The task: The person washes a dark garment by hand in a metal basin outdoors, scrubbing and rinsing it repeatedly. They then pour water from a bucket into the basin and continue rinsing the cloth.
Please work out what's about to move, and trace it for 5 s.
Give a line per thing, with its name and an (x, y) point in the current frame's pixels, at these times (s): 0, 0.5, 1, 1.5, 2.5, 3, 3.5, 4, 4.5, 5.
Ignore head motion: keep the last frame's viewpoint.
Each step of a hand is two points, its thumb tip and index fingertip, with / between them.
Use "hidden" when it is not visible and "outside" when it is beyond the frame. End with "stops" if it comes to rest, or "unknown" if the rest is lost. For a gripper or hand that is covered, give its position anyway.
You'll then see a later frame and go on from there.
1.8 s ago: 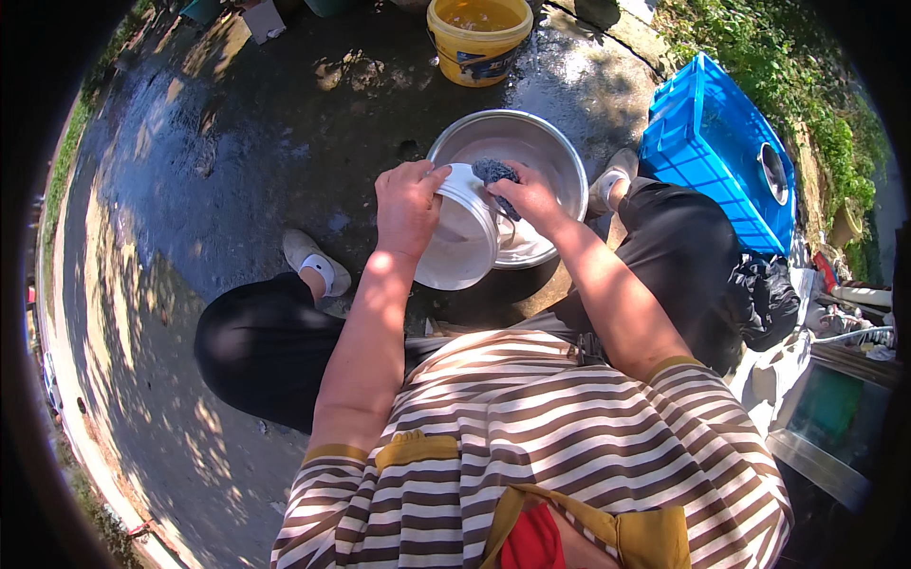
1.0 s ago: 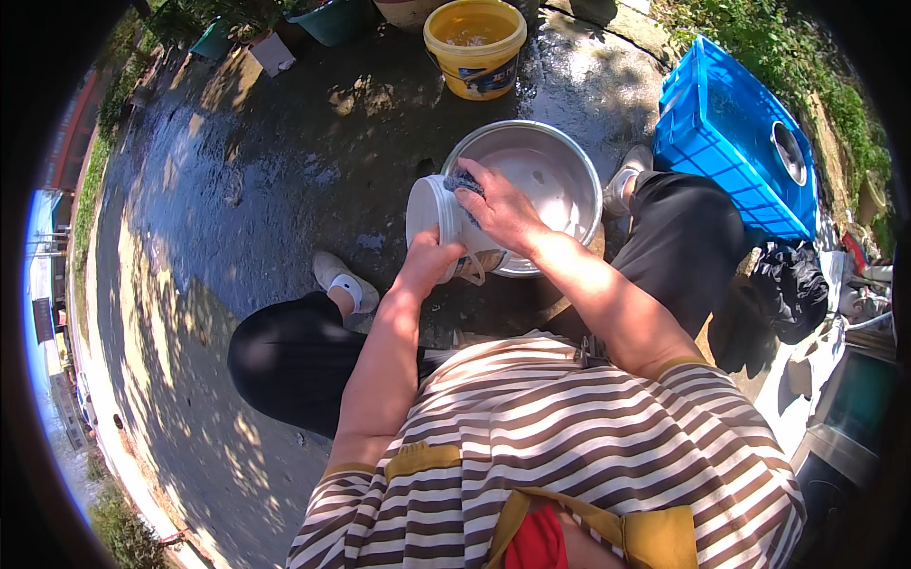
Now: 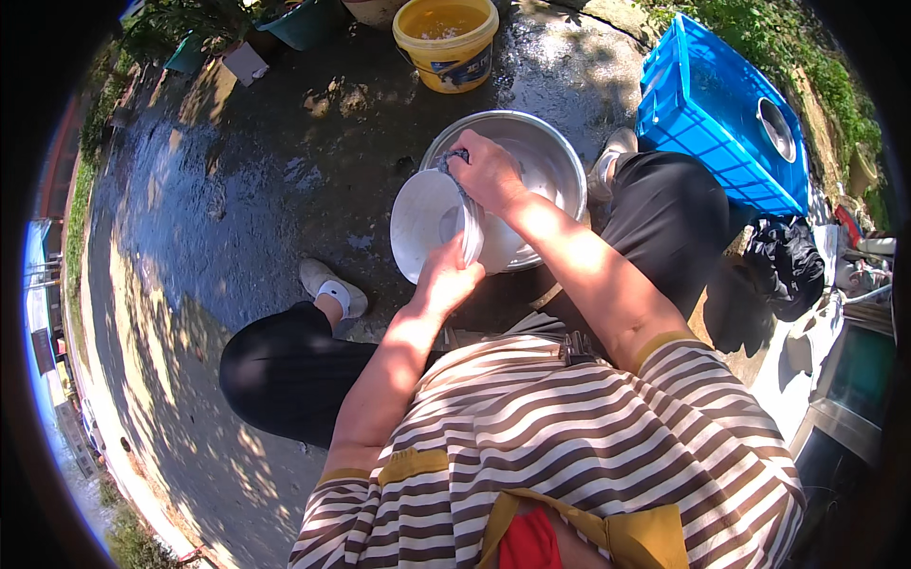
white plastic bucket: (448, 226) (456, 232) (456, 230) (416, 261) (452, 237) (447, 231) (449, 226) (445, 231) (446, 232) (467, 240)
steel wool scrubber: (458, 162) (462, 171) (475, 174) (451, 234) (456, 177) (456, 184) (469, 171) (450, 194) (456, 178) (468, 173)
left hand: (471, 264)/(472, 241) (476, 271)/(479, 244) (473, 283)/(478, 259) (465, 249)/(448, 231) (478, 271)/(479, 255) (476, 269)/(478, 252) (476, 278)/(482, 252) (468, 243)/(466, 227) (475, 264)/(476, 248) (484, 270)/(485, 249)
right hand: (448, 166)/(453, 157) (457, 171)/(458, 165) (460, 180)/(469, 160) (430, 220)/(435, 210) (446, 171)/(451, 167) (448, 177)/(449, 172) (448, 177)/(464, 157) (435, 181)/(450, 170) (447, 169)/(457, 164) (453, 163)/(456, 164)

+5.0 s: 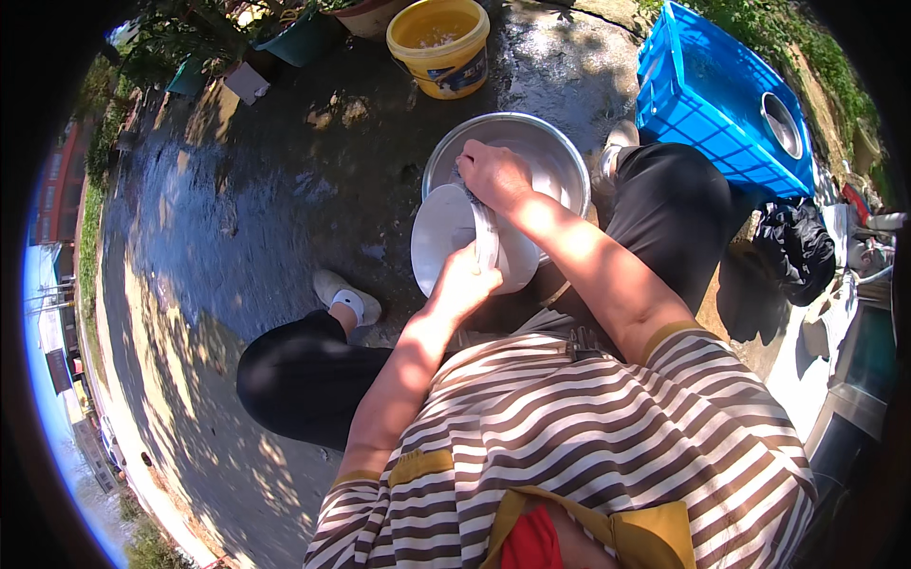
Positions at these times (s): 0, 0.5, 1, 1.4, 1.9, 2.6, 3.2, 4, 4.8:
white plastic bucket: (473, 242) (461, 240) (466, 223) (463, 256) (449, 232) (471, 246) (466, 241) (458, 234) (458, 206)
steel wool scrubber: (470, 176) (456, 200) (477, 173) (463, 220) (464, 217) (462, 217) (475, 203) (465, 195) (509, 160)
left hand: (491, 271)/(491, 250) (481, 260)/(482, 240) (485, 262)/(484, 242) (461, 240)/(460, 213) (447, 225)/(447, 205) (460, 246)/(464, 232) (479, 256)/(480, 240) (468, 241)/(467, 223) (490, 260)/(497, 243)
right hand: (455, 167)/(458, 168) (448, 179)/(452, 179) (463, 142)/(466, 148) (447, 193)/(446, 195) (459, 187)/(449, 198) (453, 203)/(458, 191) (470, 177)/(475, 173) (450, 177)/(456, 165) (504, 179)/(497, 153)

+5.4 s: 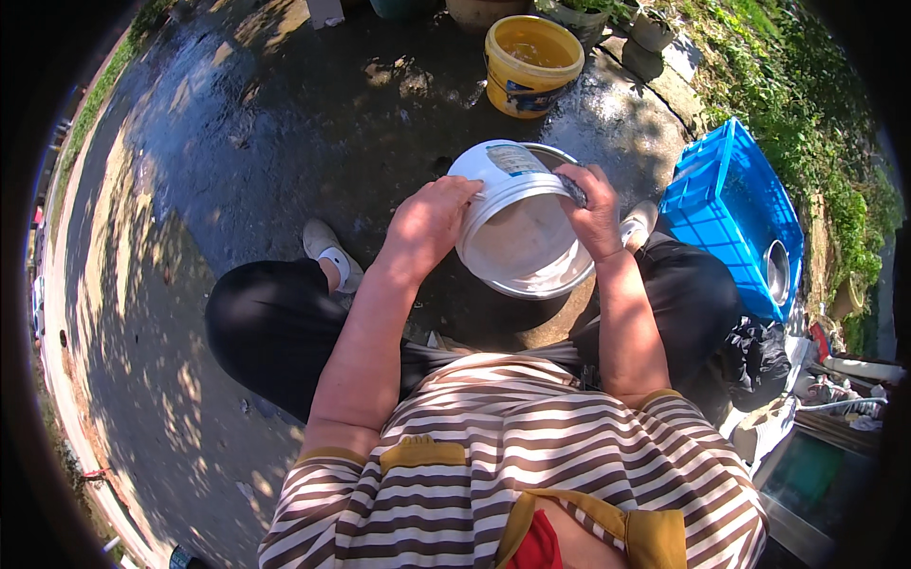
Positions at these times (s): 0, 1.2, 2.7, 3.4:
white plastic bucket: (517, 216) (528, 176) (456, 181) (446, 217)
steel wool scrubber: (572, 188) (608, 176) (513, 180) (492, 154)
left hand: (465, 203)/(479, 184) (480, 235)/(483, 215) (474, 223)/(471, 205) (485, 244)/(478, 228)
right hand: (564, 193)/(560, 171) (588, 204)/(585, 170) (515, 147)/(507, 141) (487, 148)/(495, 149)

